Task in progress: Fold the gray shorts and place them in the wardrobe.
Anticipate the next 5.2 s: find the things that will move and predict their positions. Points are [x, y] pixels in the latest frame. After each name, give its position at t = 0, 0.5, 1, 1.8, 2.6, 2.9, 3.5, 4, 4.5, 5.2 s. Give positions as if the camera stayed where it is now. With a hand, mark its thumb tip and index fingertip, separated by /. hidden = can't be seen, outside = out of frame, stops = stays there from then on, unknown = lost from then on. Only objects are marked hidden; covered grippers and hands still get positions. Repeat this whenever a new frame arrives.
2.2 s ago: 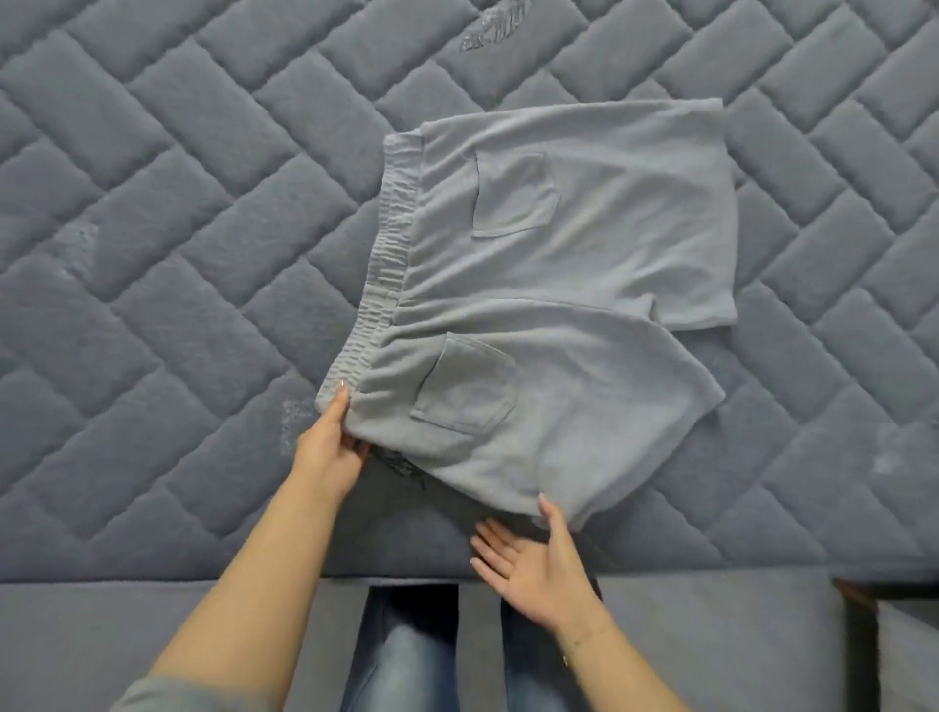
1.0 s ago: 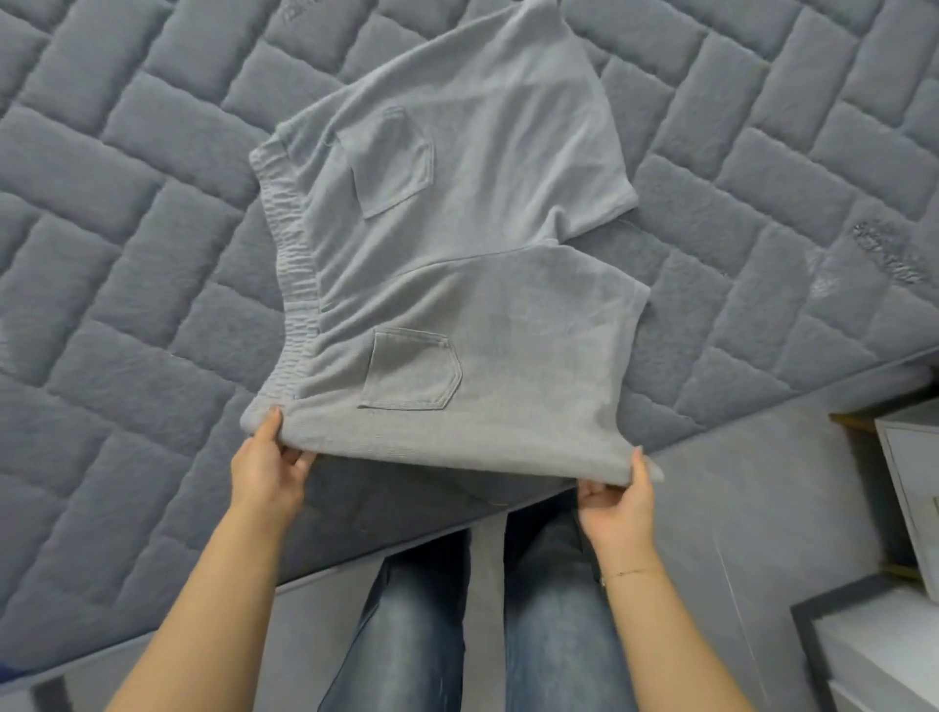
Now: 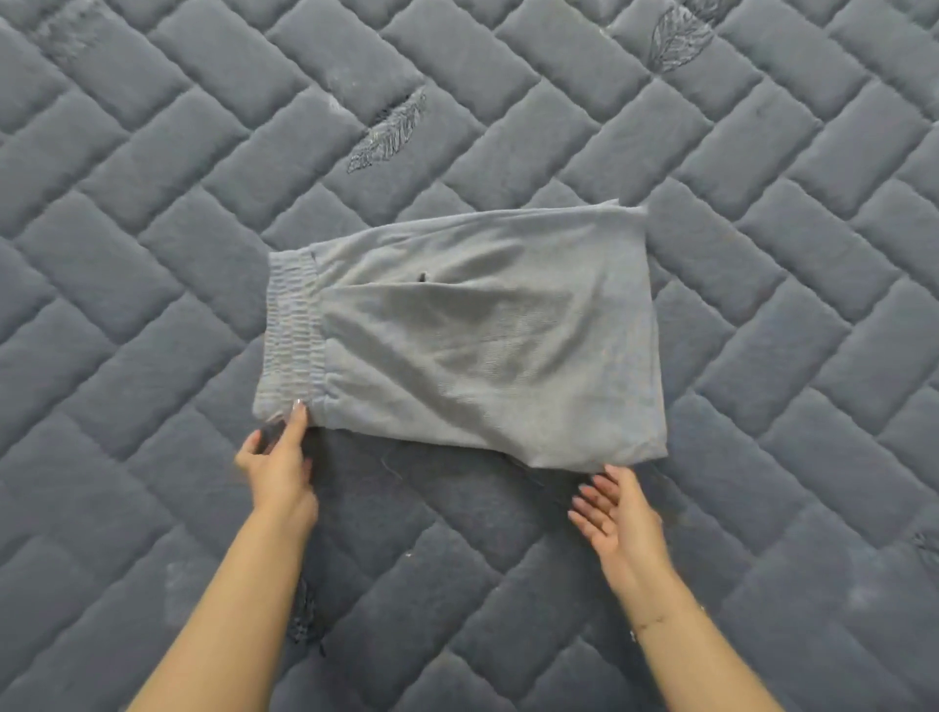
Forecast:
gray shorts: [469, 335] [476, 370] [466, 435] [518, 422] [587, 424] [577, 424] [569, 423] [606, 581] hidden hidden
left hand: [304, 406]/[273, 422] [281, 421]/[228, 423] [313, 521]/[251, 509] [468, 492]/[442, 432] [575, 404]/[577, 352] [565, 364]/[551, 333] [599, 366]/[562, 314] [605, 483]/[587, 489] unknown
right hand: [601, 467]/[587, 477] [620, 466]/[629, 458] [565, 552]/[570, 544] [629, 481]/[582, 471] [630, 472]/[628, 439] [632, 475]/[654, 468] [601, 499]/[594, 515] [740, 606]/[702, 585] unknown

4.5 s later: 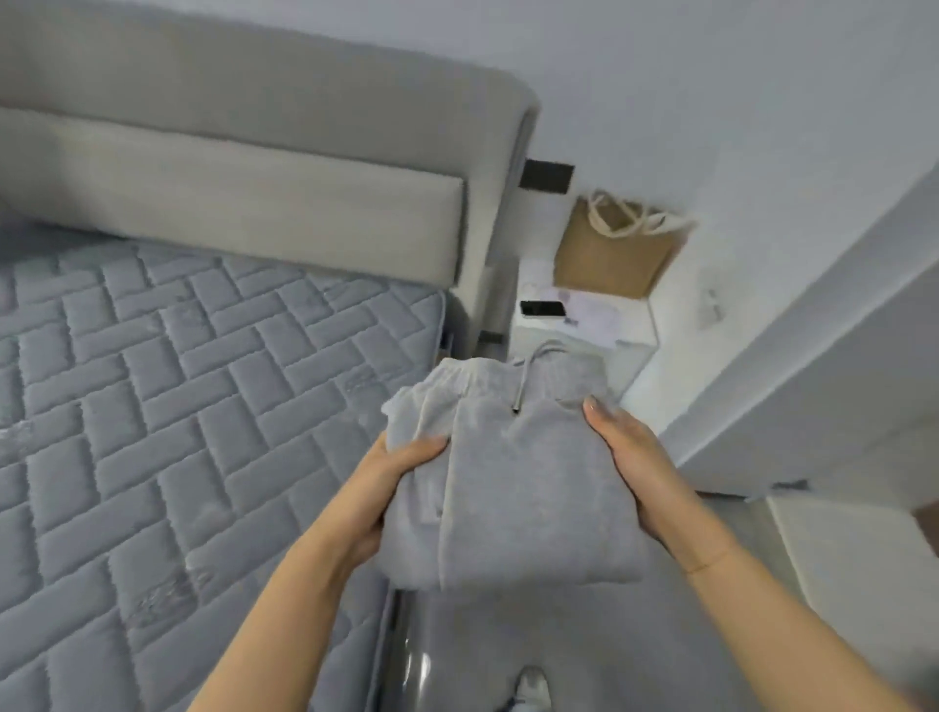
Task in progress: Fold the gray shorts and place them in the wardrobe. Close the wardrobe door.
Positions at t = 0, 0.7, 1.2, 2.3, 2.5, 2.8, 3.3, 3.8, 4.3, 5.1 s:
gray shorts: [511, 473] outside hidden hidden hidden hidden hidden hidden hidden hidden
plain white wardrobe door: [829, 389] [829, 389] [829, 389] [829, 389] [829, 389] [829, 389] [829, 389] [829, 389] [829, 389] outside
left hand: [454, 440]/[451, 414] outside unknown
right hand: [582, 396]/[567, 400] outside unknown

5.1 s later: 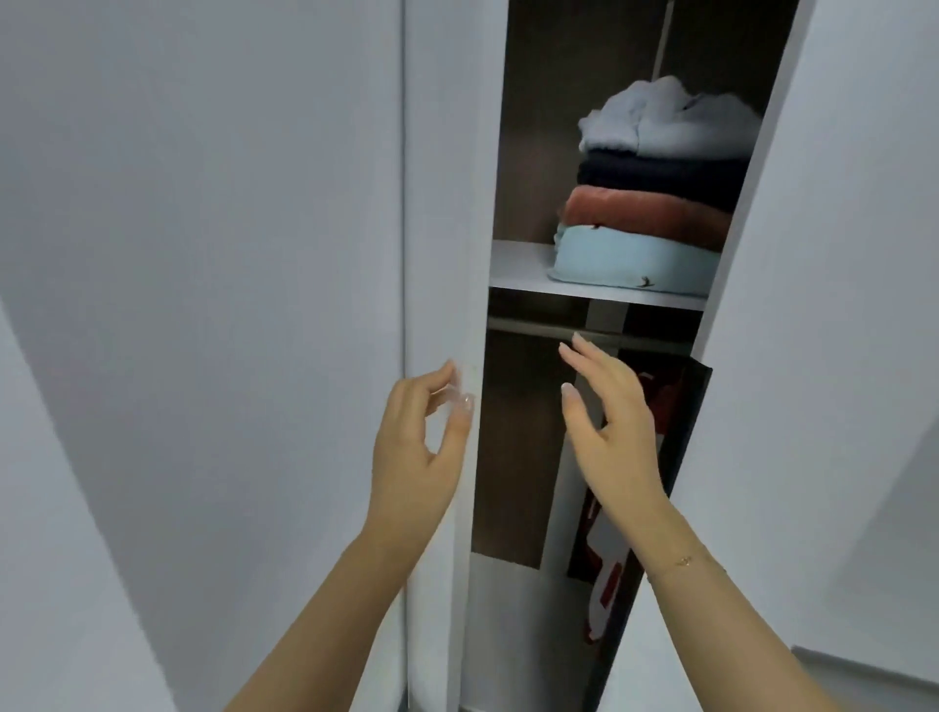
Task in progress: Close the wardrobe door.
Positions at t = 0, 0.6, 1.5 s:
white wardrobe door with black handle: [807, 367] [843, 342] [826, 326]
plain white wardrobe door: [448, 345] [520, 297] [506, 277]
left hand: [468, 400]/[455, 363] [644, 348]/[616, 294] [634, 325]/[619, 285]
right hand: [566, 385]/[561, 342] [678, 359]/[710, 314] [662, 339]/[684, 297]

